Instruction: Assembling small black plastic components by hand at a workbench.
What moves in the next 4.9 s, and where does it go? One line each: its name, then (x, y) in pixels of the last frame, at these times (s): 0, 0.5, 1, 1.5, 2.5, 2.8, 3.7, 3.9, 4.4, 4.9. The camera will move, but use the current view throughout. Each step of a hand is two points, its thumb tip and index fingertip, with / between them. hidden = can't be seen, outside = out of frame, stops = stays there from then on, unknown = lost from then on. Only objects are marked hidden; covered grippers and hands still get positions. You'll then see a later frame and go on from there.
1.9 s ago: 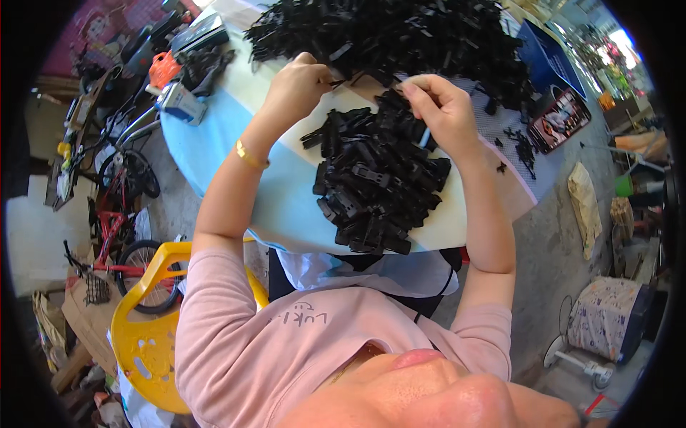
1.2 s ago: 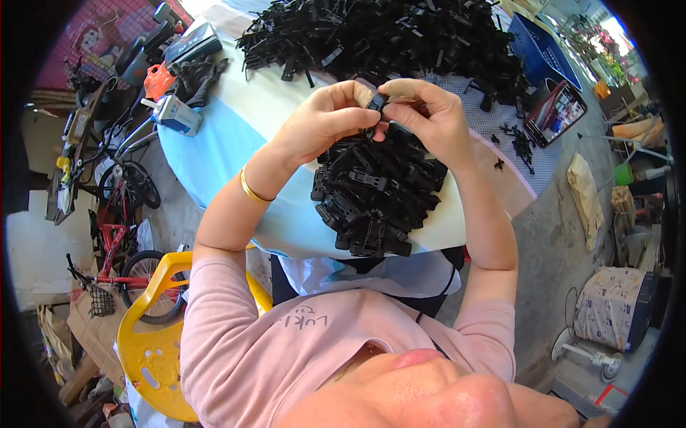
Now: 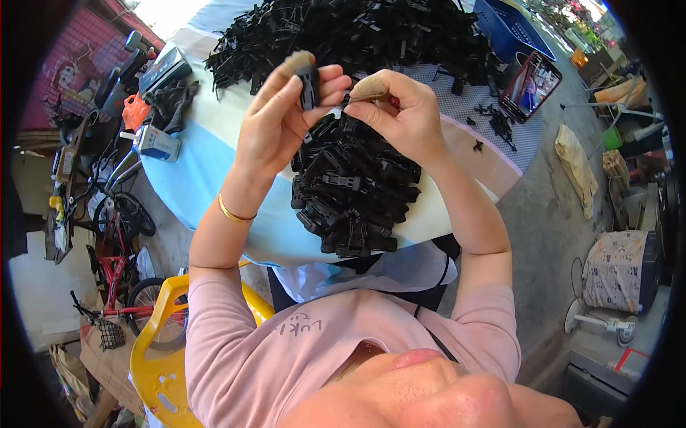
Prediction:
light blue craft knife: (373, 98) (368, 124) (387, 112) (404, 100) (378, 115) (370, 120) hidden hidden hidden (379, 136)
black plastic clip: (308, 87) (339, 104) (328, 102) hidden hidden hidden hidden hidden hidden hidden
black plastic clip: hidden hidden hidden hidden (341, 82) (343, 89) (331, 96) (338, 86) (352, 113) (344, 95)
left hand: (293, 79)/(311, 57) (349, 123)/(347, 80) (341, 114)/(338, 89) (351, 122)/(357, 82) (343, 91)/(346, 61) (352, 111)/(353, 71) (341, 102)/(336, 83) (348, 101)/(333, 66) (324, 142)/(341, 74) (347, 109)/(342, 98)
right hand: (351, 112)/(356, 95) (347, 104)/(348, 98) (348, 105)/(340, 108) (406, 57)/(395, 55) (342, 106)/(350, 97) (353, 92)/(353, 88) (351, 95)/(342, 98) (356, 88)/(351, 86) (367, 100)/(358, 88) (367, 88)/(360, 86)

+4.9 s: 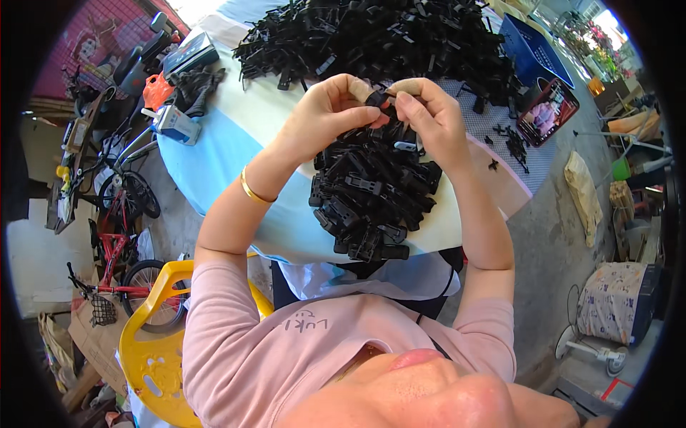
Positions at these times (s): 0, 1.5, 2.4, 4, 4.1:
light blue craft knife: (405, 144) (422, 81) (412, 102) (401, 143) (401, 144)
black plastic clip: (376, 101) (384, 158) hidden hidden hidden
black plastic clip: hidden hidden (358, 80) (374, 123) (372, 124)
left hand: (378, 114)/(373, 103) (394, 178)/(404, 158) (367, 95)/(361, 63) (351, 146)/(375, 85) (353, 142)/(376, 91)
right hand: (399, 97)/(391, 94) (424, 80)/(434, 79) (385, 101)/(393, 91) (392, 113)/(386, 103) (391, 115)/(386, 103)

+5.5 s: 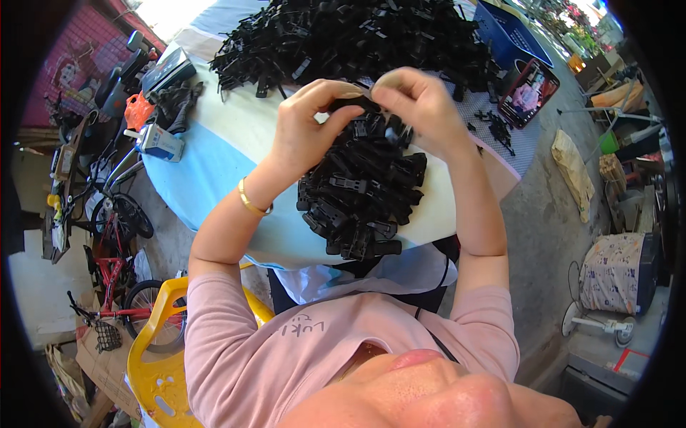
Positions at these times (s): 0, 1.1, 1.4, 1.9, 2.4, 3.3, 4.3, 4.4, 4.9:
light blue craft knife: (394, 126) (382, 128) (392, 105) hidden hidden (378, 131) hidden hidden (440, 80)
black plastic clip: hidden (348, 111) (346, 100) (343, 93) (342, 101) (357, 122) (344, 106) (343, 109) (363, 142)
left hand: (356, 112)/(353, 93) (329, 87)/(361, 90) (338, 97)/(350, 79) (353, 109)/(350, 81) (354, 109)/(349, 89) (354, 121)/(355, 114) (355, 113)/(351, 98) (355, 112)/(351, 100) (374, 154)/(377, 127)
right hand: (382, 90)/(382, 90) (366, 114)/(378, 111) (369, 105)/(375, 100) (364, 98)/(355, 95) (362, 103)/(354, 105) (369, 117)/(360, 101) (364, 107)/(362, 110) (364, 107)/(362, 110) (434, 81)/(438, 68)

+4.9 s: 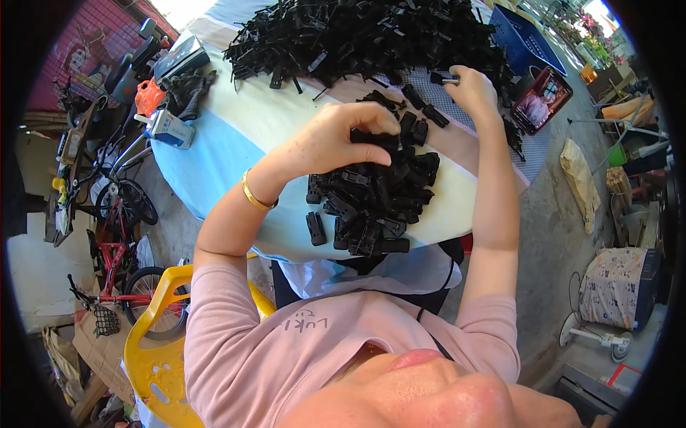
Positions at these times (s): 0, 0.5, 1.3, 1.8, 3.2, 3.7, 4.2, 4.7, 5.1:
light blue craft knife: (451, 81) (406, 90) (388, 129) hidden (397, 129) (418, 137) (422, 109) (407, 103) (390, 100)
black plastic clip: (441, 78) (395, 61) (356, 87) (362, 101) (361, 92) (359, 105) hidden hidden hidden
black plastic clip: hidden hidden hidden hidden hidden hidden hidden (368, 82) (350, 99)
left hand: (385, 151)/(389, 124) (377, 121)/(364, 54) (364, 102)/(361, 74) (364, 110)/(354, 64) (366, 104)/(364, 82) (369, 116)/(365, 92) (356, 83)/(368, 80) (343, 60)/(349, 54) (334, 68)/(345, 63)
right hand: (446, 82)/(450, 69) (406, 77)/(407, 70) (375, 92)/(366, 92) (361, 109)/(365, 90) (381, 98)/(378, 100) (386, 100)/(381, 103) (414, 66)/(412, 66) (388, 78)/(393, 69) (374, 111)/(373, 96)

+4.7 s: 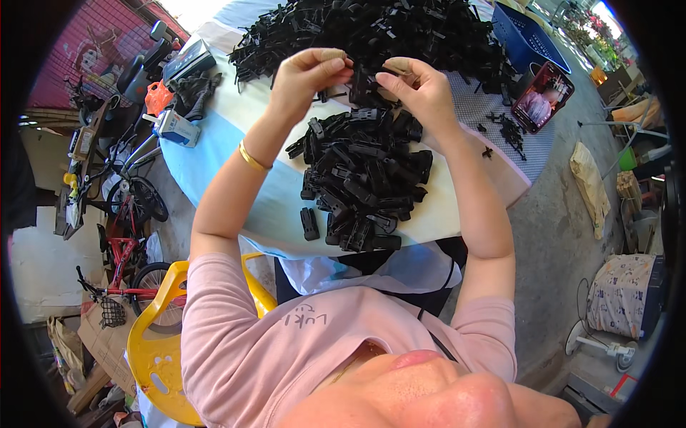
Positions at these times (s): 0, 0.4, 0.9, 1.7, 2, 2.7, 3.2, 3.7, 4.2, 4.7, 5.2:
light blue craft knife: (401, 102) (381, 99) (360, 138) hidden hidden hidden (393, 93) (376, 104) (388, 107) (400, 111) (395, 115)
black plastic clip: (362, 82) (343, 99) (336, 98) (360, 90) (356, 90) (346, 99) (341, 89) (351, 93) (347, 100) hidden hidden
left hand: (337, 61)/(343, 55) (327, 69)/(338, 64) (340, 91)/(348, 87) (363, 111)/(349, 62) (357, 106)/(352, 78) (356, 104)/(350, 91) (332, 79)/(350, 64) (361, 107)/(362, 79) (359, 107)/(353, 91) (326, 89)/(333, 70) (335, 86)/(333, 83)
right hand: (382, 77)/(387, 69) (365, 110)/(364, 95) (351, 155)/(350, 130) (365, 97)/(367, 97) (368, 93)/(364, 98) (364, 100)/(361, 108) (371, 104)/(374, 88) (369, 94)/(367, 97) (364, 103)/(355, 104) (391, 79)/(381, 79) (379, 77)/(379, 66)

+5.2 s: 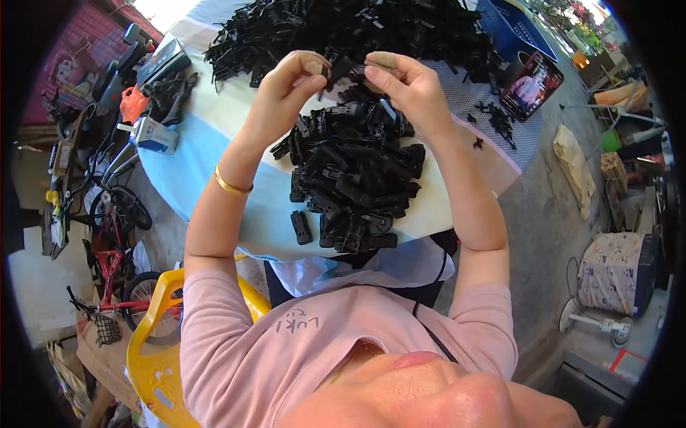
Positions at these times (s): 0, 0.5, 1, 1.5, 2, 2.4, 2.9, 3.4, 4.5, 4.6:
light blue craft knife: (387, 108) (382, 115) (382, 107) (381, 100) (381, 91) (361, 95) (386, 94) (408, 95) (363, 88) (362, 89)
black plastic clip: (342, 72) (358, 96) (342, 82) (333, 94) (345, 95) (344, 92) (337, 91) (347, 113) hidden hidden
left hand: (324, 79)/(321, 76) (350, 104)/(351, 101) (343, 97)/(343, 68) (339, 100)/(340, 85) (334, 91)/(351, 72) (353, 109)/(351, 72) (346, 103)/(341, 80) (354, 120)/(362, 81) (357, 106)/(356, 55) (356, 105)/(356, 55)
right hand: (371, 69)/(369, 57) (367, 93)/(360, 76) (360, 88)/(357, 93) (353, 93)/(349, 101) (358, 104)/(364, 86) (363, 87)/(354, 88) (354, 95)/(346, 97) (400, 56)/(399, 54) (350, 94)/(356, 88) (349, 94)/(355, 88)

